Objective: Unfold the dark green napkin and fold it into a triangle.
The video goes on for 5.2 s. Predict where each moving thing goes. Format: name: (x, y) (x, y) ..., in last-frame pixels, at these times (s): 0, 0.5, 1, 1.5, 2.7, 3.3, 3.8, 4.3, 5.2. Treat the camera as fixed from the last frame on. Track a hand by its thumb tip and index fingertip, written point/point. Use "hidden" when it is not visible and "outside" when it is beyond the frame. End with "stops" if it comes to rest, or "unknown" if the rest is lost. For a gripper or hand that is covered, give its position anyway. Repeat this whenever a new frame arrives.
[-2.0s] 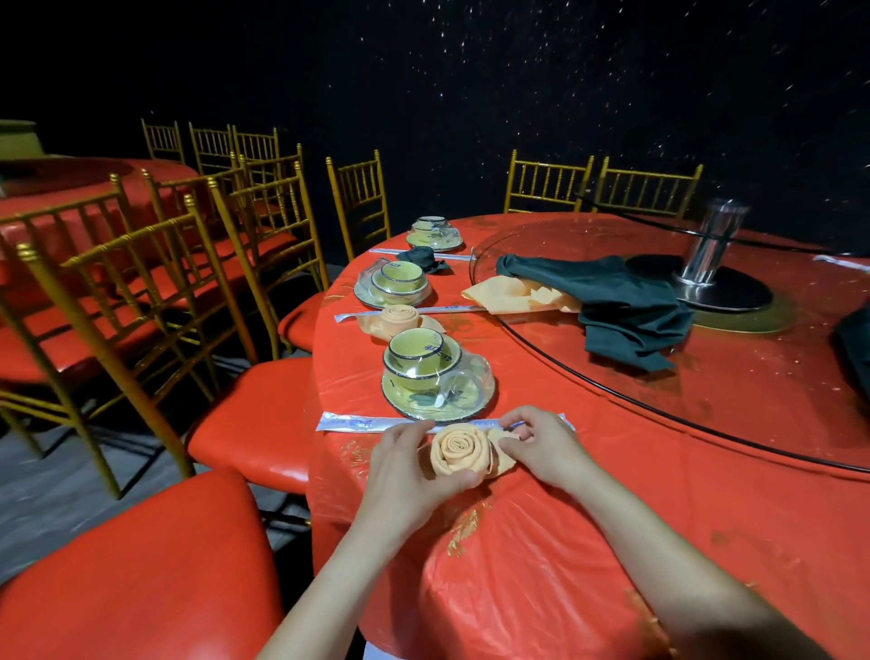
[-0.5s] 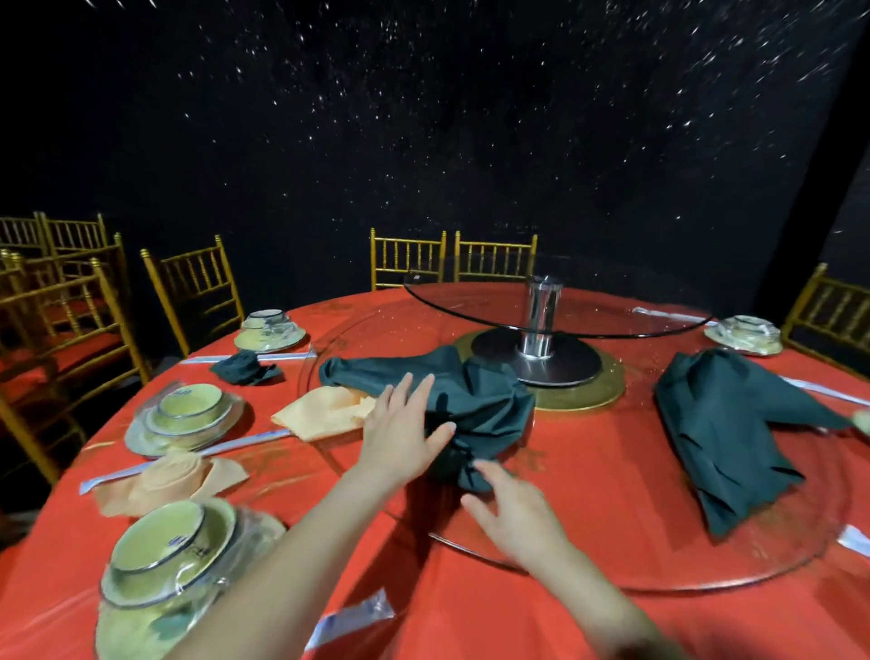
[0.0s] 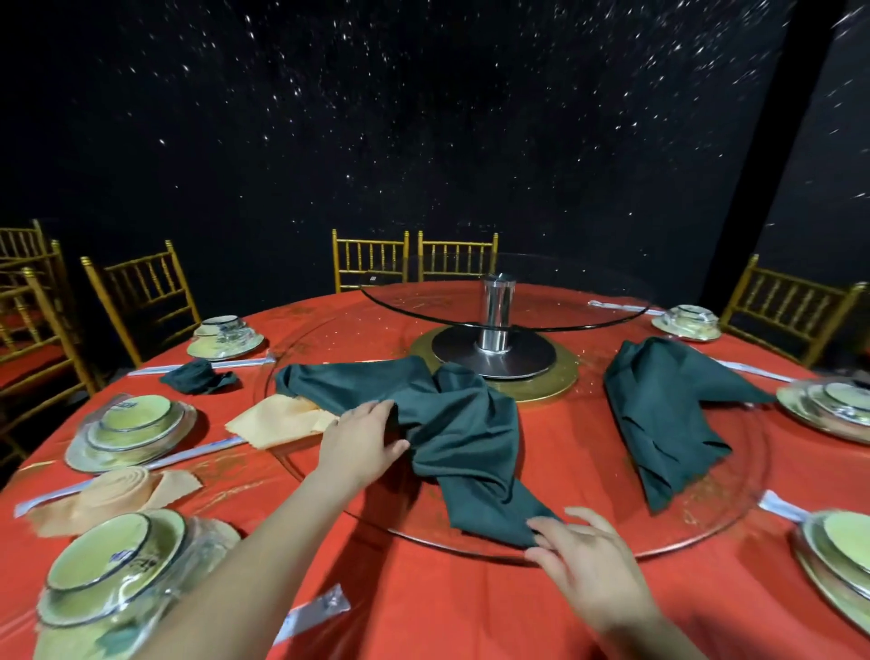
dark green napkin: (442, 425) (480, 472) (485, 550) (463, 534) (492, 640) outside outside outside outside
left hand: (406, 435)/(389, 392) (490, 566)/(478, 478) (480, 610)/(473, 566) (394, 453)/(380, 432) (389, 654)/(340, 649) outside/(362, 647) (454, 446)/(425, 419) (441, 432)/(412, 442) (409, 441)/(422, 401)
right hand: (525, 553)/(528, 531) (699, 578)/(693, 558) (695, 614)/(695, 604) (536, 457)/(562, 447) (712, 555)/(712, 555) outside outside (778, 647)/outside outside/(776, 646)

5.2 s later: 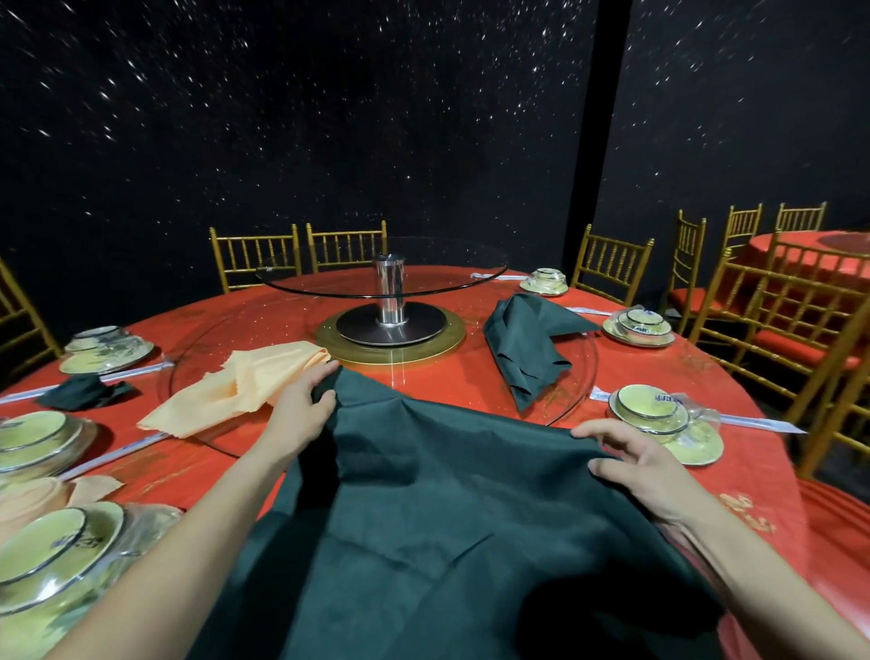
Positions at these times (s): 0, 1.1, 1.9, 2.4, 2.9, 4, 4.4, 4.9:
dark green napkin: (449, 524) (458, 527) (414, 524) (403, 472) (406, 491) (481, 569) (488, 583) (478, 578)
left hand: (329, 393)/(335, 361) (416, 449)/(404, 415) (306, 555)/(297, 522) (257, 615)/(226, 618) (265, 515)/(249, 508) outside outside/(385, 624) outside
right hand: (588, 473)/(568, 443) (488, 568)/(513, 548) (441, 377)/(446, 385) (391, 387)/(398, 380) (411, 397)/(420, 384) (675, 590)/(663, 578) (695, 627)/(628, 543) (616, 626)/(604, 617)

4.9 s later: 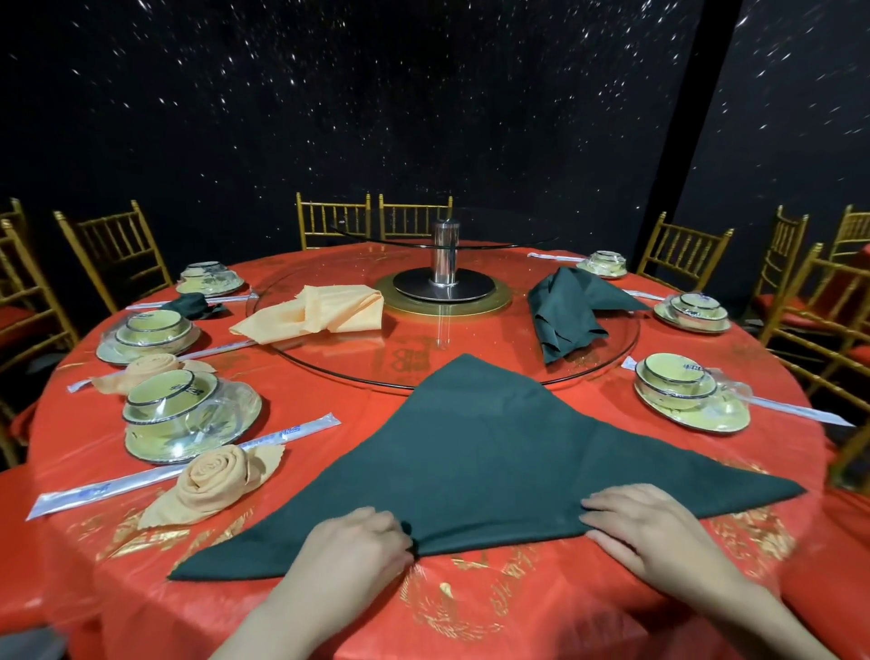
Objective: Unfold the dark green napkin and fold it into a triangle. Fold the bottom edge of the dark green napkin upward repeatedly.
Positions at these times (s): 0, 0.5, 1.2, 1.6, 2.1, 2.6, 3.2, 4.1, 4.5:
dark green napkin: (476, 465) (467, 463) (462, 472) (472, 465) (478, 463) (470, 464) (450, 468) (453, 475) (460, 476)
left hand: (412, 568)/(397, 574) (513, 525)/(510, 491) (610, 495)/(599, 454) (623, 506)/(617, 465) (572, 505)/(557, 457) (410, 522)/(403, 471) (300, 566)/(312, 488) (294, 588)/(292, 576) (288, 552)/(278, 560)
right hand: (587, 519)/(584, 523) (522, 578)/(510, 544) (622, 490)/(614, 454) (709, 491)/(723, 463) (620, 475)/(624, 438) (453, 524)/(455, 460) (459, 534)/(450, 463) (541, 535)/(540, 544) (548, 547)/(557, 552)

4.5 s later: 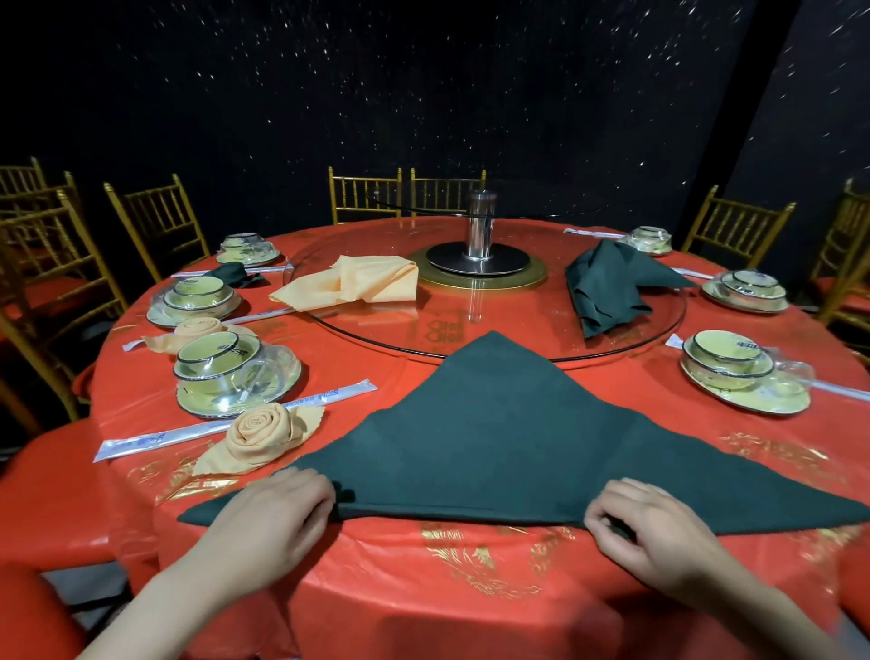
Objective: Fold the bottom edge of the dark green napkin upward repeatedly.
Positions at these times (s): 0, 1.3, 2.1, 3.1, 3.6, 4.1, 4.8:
left hand: (332, 505)/(323, 512) (578, 519)/(551, 527) (574, 552)/(539, 532) (411, 510)/(412, 513) (400, 485)/(407, 461) (575, 555)/(546, 506) (562, 555)/(536, 511)
right hand: (589, 517)/(598, 522) (709, 480)/(747, 500) (755, 459)/(787, 470) (585, 493)/(581, 506) (582, 481)/(607, 489) (575, 484)/(607, 490) (745, 462)/(799, 504)

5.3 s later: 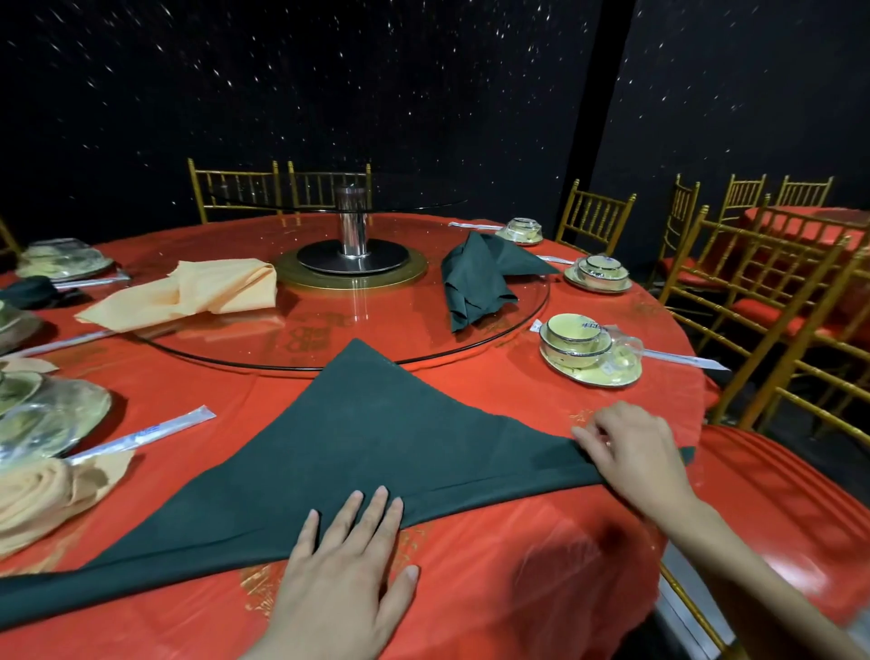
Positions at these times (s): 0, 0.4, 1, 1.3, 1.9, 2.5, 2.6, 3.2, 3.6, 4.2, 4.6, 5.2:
dark green napkin: (356, 456) (357, 457) (335, 464) (325, 467) (330, 469) (332, 456) (342, 457) (347, 461) (345, 461) (345, 461) (341, 459) (338, 477)
left hand: (411, 584)/(393, 537) (392, 578)/(384, 480) (120, 658)/(169, 558) outside/(100, 567) (73, 565)/(86, 571) (390, 497)/(392, 444) (434, 503)/(419, 446) (442, 538)/(431, 451) (444, 535)/(432, 452) (360, 519)/(365, 484) (285, 531)/(285, 546) (263, 511)/(261, 494)
right hand: (573, 431)/(599, 444) (428, 519)/(426, 497) (428, 511)/(424, 501) (426, 510)/(425, 500) (427, 483)/(432, 490) (421, 479)/(422, 478) (423, 477)/(425, 472) (550, 443)/(547, 410) (583, 441)/(597, 409) (433, 511)/(419, 450) (431, 495)/(431, 492) (421, 498)/(432, 497)

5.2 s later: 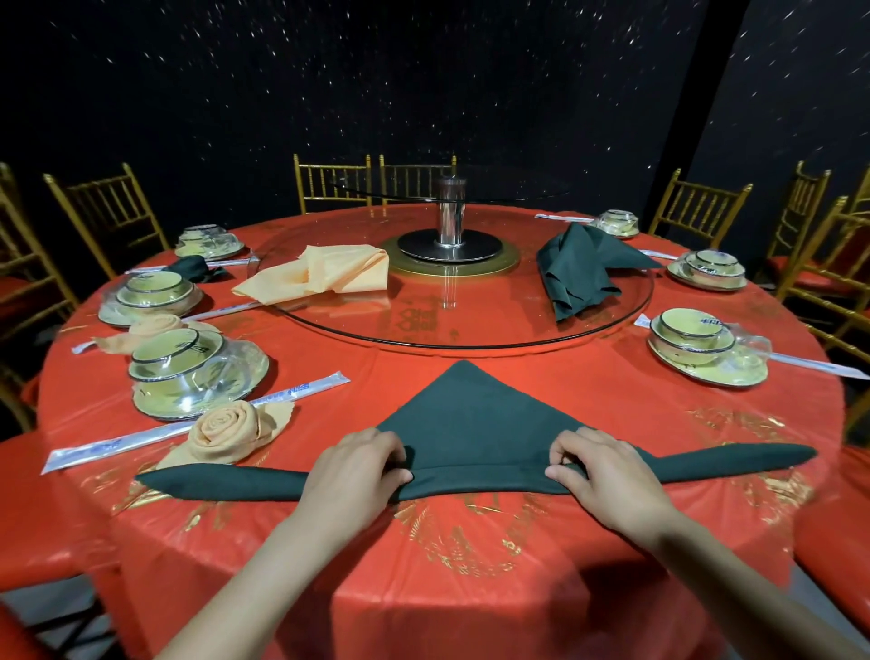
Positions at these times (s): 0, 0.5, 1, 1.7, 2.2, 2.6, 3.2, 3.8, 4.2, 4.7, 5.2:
left hand: (407, 463)/(403, 449) (549, 521)/(531, 502) (550, 523)/(525, 507) (551, 511)/(523, 492) (551, 509)/(524, 495) (556, 511)/(524, 512) (465, 524)/(440, 519) (327, 521)/(333, 480) (265, 526)/(289, 463) (395, 502)/(395, 483) (403, 470)/(406, 467)
right hand: (544, 471)/(559, 470) (547, 462)/(544, 449) (621, 473)/(607, 424) (674, 468)/(681, 430) (695, 469)/(717, 434) (640, 463)/(662, 419) (536, 485)/(536, 490) (506, 497)/(501, 480) (507, 494)/(505, 466) (502, 508)/(496, 449) (544, 470)/(535, 476)

